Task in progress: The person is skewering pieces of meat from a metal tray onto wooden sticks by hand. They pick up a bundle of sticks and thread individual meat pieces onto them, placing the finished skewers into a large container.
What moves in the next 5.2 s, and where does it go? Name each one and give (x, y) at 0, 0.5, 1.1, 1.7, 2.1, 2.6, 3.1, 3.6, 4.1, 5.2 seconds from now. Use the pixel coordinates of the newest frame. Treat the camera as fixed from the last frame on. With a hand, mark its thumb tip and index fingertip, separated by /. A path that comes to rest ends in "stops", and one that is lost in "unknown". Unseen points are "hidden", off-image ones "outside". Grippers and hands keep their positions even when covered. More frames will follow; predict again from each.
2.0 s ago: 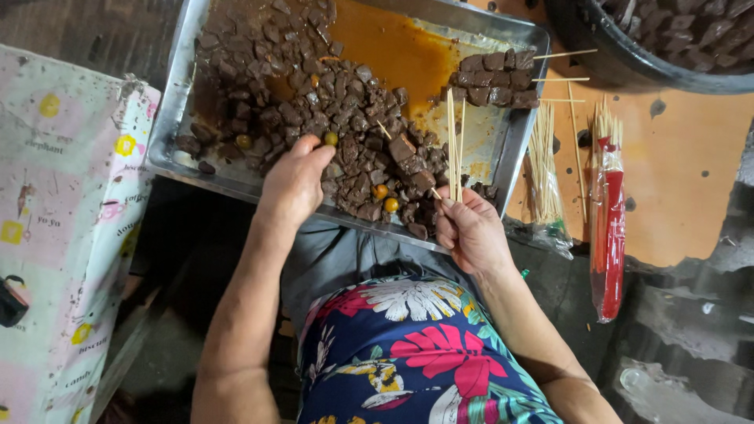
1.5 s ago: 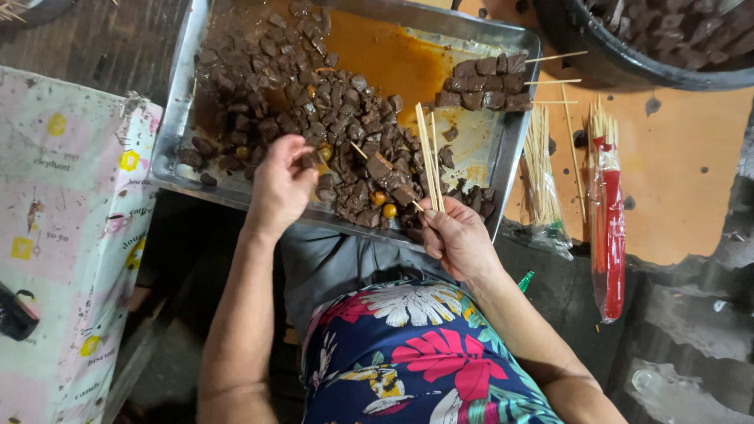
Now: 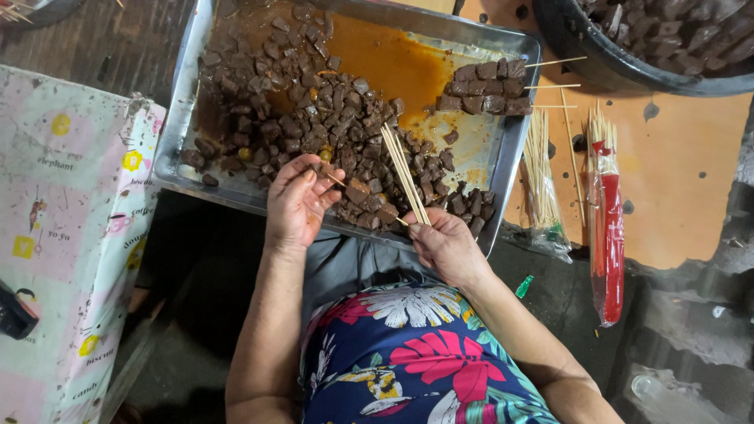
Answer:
bundle of bare wooden sticks: (405, 174) (404, 177) (397, 178) (398, 171) (402, 161) (487, 132) (488, 103) (568, 119) (502, 155) (529, 157)
wooden skewer with meat cubes: (365, 198) (366, 200) (361, 200) (356, 190) (364, 173) (452, 156) (483, 104) (488, 96) stops
pile of brown meat cubes: (309, 120) (309, 120) (309, 120) (309, 120) (309, 120) (309, 120) (309, 120) (316, 121) (295, 120) (294, 116)
left hand: (309, 171)/(316, 158) (310, 175)/(316, 162) (316, 171)/(316, 152) (312, 166)/(311, 136) (356, 151)/(365, 156) (348, 179)/(339, 160) (421, 196)/(419, 179) (454, 180)/(451, 170) (377, 187)/(378, 179) (443, 232)/(452, 218)
right hand: (414, 227)/(407, 223) (416, 229)/(408, 224) (407, 228)/(399, 225) (402, 219)/(395, 216) (397, 215)/(395, 211) (496, 187)/(485, 185) (520, 125)/(521, 126) (563, 173)/(558, 167) (501, 206)/(492, 199) (518, 201)/(504, 195)

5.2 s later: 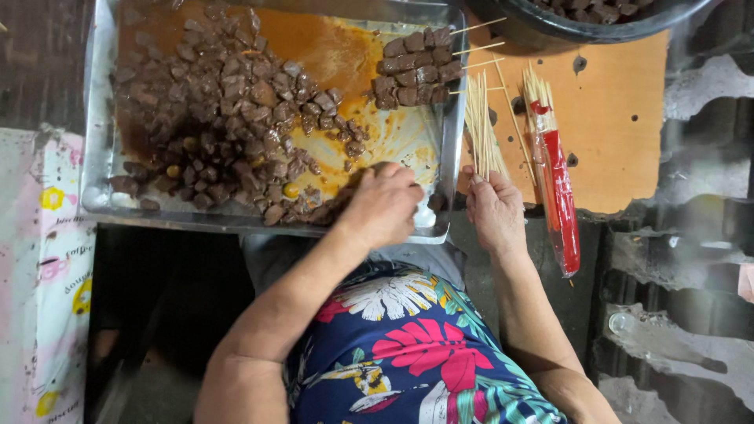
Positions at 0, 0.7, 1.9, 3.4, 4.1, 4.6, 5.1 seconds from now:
bundle of bare wooden sticks: (481, 130) (485, 122) (425, 140) (388, 138) (360, 125) (352, 142) (345, 142)
wooden skewer with meat cubes: hidden hidden (398, 144) (362, 155) (332, 153) (325, 164) (320, 164)
pile of brown meat cubes: (230, 124) (226, 121) (213, 109) stops
brown meat cube: hidden hidden hidden hidden (264, 121) (260, 124) (313, 160)
left hand: (408, 220)/(415, 203) (357, 156)/(358, 156) (264, 101)/(241, 70) (293, 133)/(285, 124) (243, 123)/(253, 118) (234, 111)/(248, 108) (301, 142)/(311, 140)
right hand: (476, 176)/(463, 172) (479, 173)/(468, 176) (429, 189)/(424, 184) (400, 188)/(396, 188) (383, 188)/(375, 185) (373, 197)/(364, 192) (358, 198)/(350, 195)

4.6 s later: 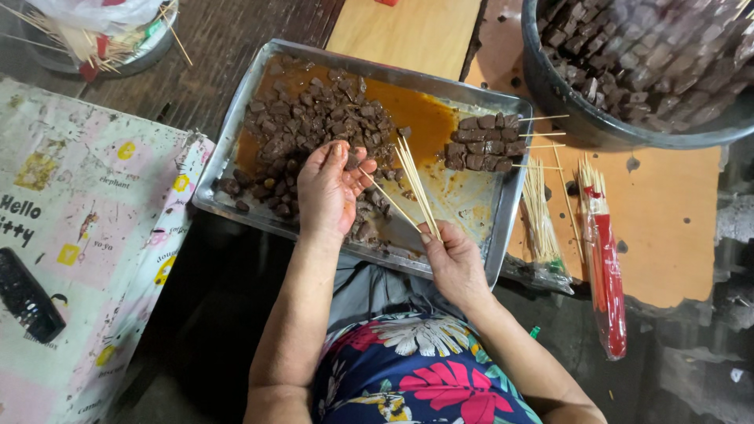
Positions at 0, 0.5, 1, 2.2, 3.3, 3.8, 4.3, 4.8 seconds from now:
bundle of bare wooden sticks: (416, 188) (409, 188) (449, 185) (425, 189) (443, 184) (433, 185) (428, 187) (419, 192)
wooden skewer with meat cubes: (390, 201) (385, 201) (418, 191) (398, 202) (411, 197) (403, 199) (398, 201) (391, 208)
brown meat cube: (351, 159) (382, 196) (424, 204) (410, 217) (426, 216) (417, 217) (413, 218) (407, 224)
brown meat cube: hidden hidden hidden (367, 157) (411, 198) (403, 199) (398, 202) (392, 209)
left hand: (335, 146)/(345, 146) (376, 180)/(383, 180) (365, 122)/(363, 103) (358, 152)/(364, 143) (260, 173)/(252, 154) (286, 145)/(280, 126) (289, 179)/(293, 166) (283, 199)/(290, 180)
right hand: (425, 237)/(417, 232) (410, 237)/(403, 233) (440, 230)/(435, 230) (427, 239)/(421, 236) (436, 232)/(433, 234) (430, 232)/(428, 234) (429, 233)/(426, 235) (423, 237)/(418, 242)

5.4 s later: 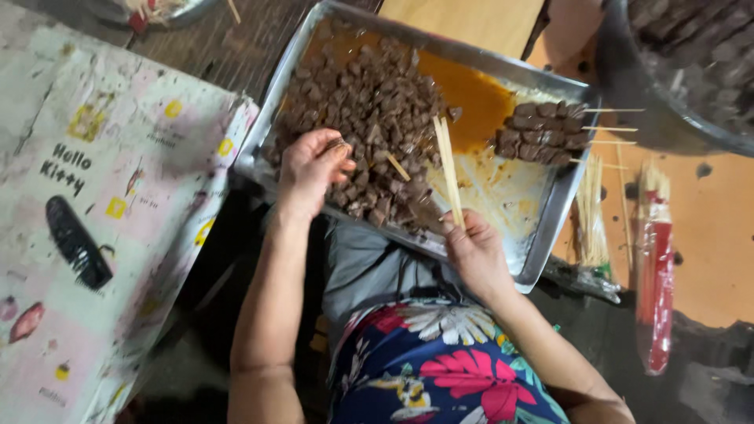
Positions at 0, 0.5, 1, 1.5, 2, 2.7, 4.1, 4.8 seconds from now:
bundle of bare wooden sticks: (449, 171) (433, 178) (421, 171) (467, 168) (452, 177) (437, 180) (418, 182) (495, 177)
wooden skewer with meat cubes: (417, 192) (404, 192) (399, 193) (432, 178) (417, 189) (409, 195) (395, 199) (470, 191)
brown meat cube: (431, 212) (419, 215) (409, 212) (445, 201) (434, 210) (425, 214) (408, 217) (489, 210)
brown meat cube: (417, 192) (405, 196) (395, 193) (434, 182) (420, 193) (411, 199) (394, 201) (469, 197)
brown meat cube: (337, 146) (361, 145) (381, 173) (424, 165) (409, 177) (399, 184) (380, 185) (453, 185)
brown meat cube: hidden hidden hidden hidden hidden hidden (366, 166) (440, 173)
left hand: (342, 147)/(340, 137) (358, 142)/(362, 135) (381, 169)/(383, 157) (290, 176)/(286, 162) (317, 193)/(314, 168) (309, 162)/(307, 157) (357, 159)/(360, 159) (340, 183)/(333, 172)
right hand: (448, 225)/(442, 226) (437, 230)/(429, 228) (422, 220)/(416, 219) (457, 216)/(453, 217) (448, 223)/(444, 224) (439, 231)/(435, 231) (422, 232)/(417, 234) (504, 224)/(498, 229)

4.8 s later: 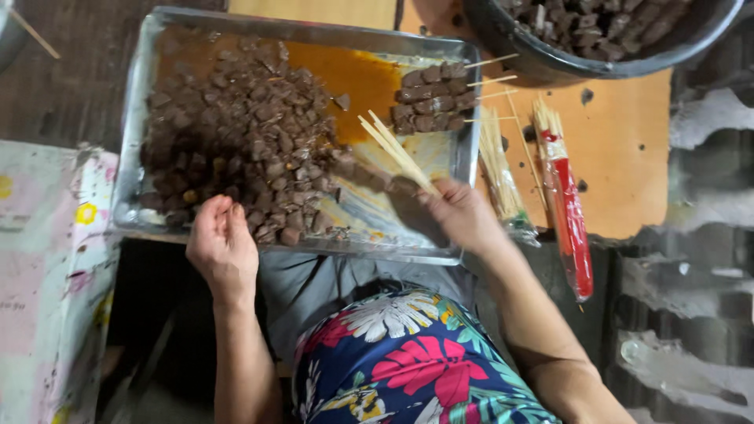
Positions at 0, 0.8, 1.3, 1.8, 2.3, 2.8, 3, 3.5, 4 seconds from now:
bundle of bare wooden sticks: (398, 153) (455, 121) (396, 174) (402, 170) (398, 164) (393, 168) (386, 165) (342, 179) (333, 178)
wooden skewer with meat cubes: (375, 178) (415, 145) stops
wooden skewer with meat cubes: hidden hidden hidden hidden hidden (373, 180) (366, 177) (317, 195) (313, 199)
pile of brown meat cubes: (242, 135) (242, 135) (225, 137) (221, 138) (235, 134) stops
brown meat cube: hidden hidden hidden hidden hidden hidden (267, 111) (257, 149) (270, 162)
left hand: (236, 209)/(223, 200) (259, 208)/(247, 195) (298, 168)/(259, 151) (301, 120)/(293, 64) (246, 168)/(243, 159) (260, 106)/(262, 99) (271, 116)/(272, 119) (245, 142)/(252, 139) (258, 154)/(261, 149)
right hand: (421, 198)/(418, 204) (478, 164)/(480, 170) (420, 214)/(414, 208) (423, 214)/(416, 207) (420, 208)/(413, 203) (410, 215)/(402, 210) (402, 212)/(397, 210) (359, 228)/(354, 223) (346, 229)/(344, 233)

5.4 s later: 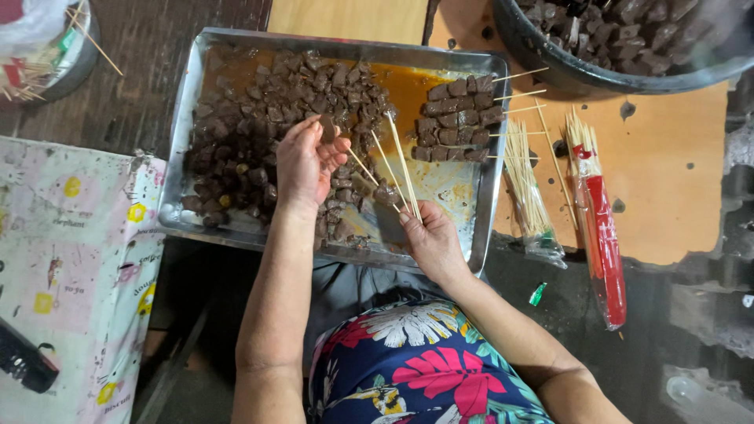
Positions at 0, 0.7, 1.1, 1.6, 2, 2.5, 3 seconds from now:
bundle of bare wooden sticks: (399, 168) (387, 167) (413, 170) (419, 170) (405, 169) (396, 177) (397, 173)
wooden skewer with meat cubes: (376, 181) (370, 195) (386, 182) (390, 182) (376, 184) (368, 189) (369, 188)
brown meat cube: (385, 194) (375, 199) (401, 205) (406, 204) (394, 203) (386, 208) (387, 208)
brown meat cube: (326, 127) (347, 158) (386, 183) (390, 183) (376, 187) (368, 191) (370, 189)
brown meat cube: hidden hidden hidden hidden (317, 132) (327, 144) (356, 170)
left hand: (314, 125)/(328, 119) (340, 158)/(344, 155) (312, 140)/(307, 126) (319, 125)/(325, 108) (334, 132)/(327, 119) (316, 130)/(323, 126) (354, 159)/(361, 161)
right hand: (403, 217)/(400, 218) (389, 217)/(388, 219) (415, 219)/(409, 221) (420, 218)/(417, 219) (408, 219)/(405, 220) (399, 223)/(395, 223) (401, 223)/(395, 223)

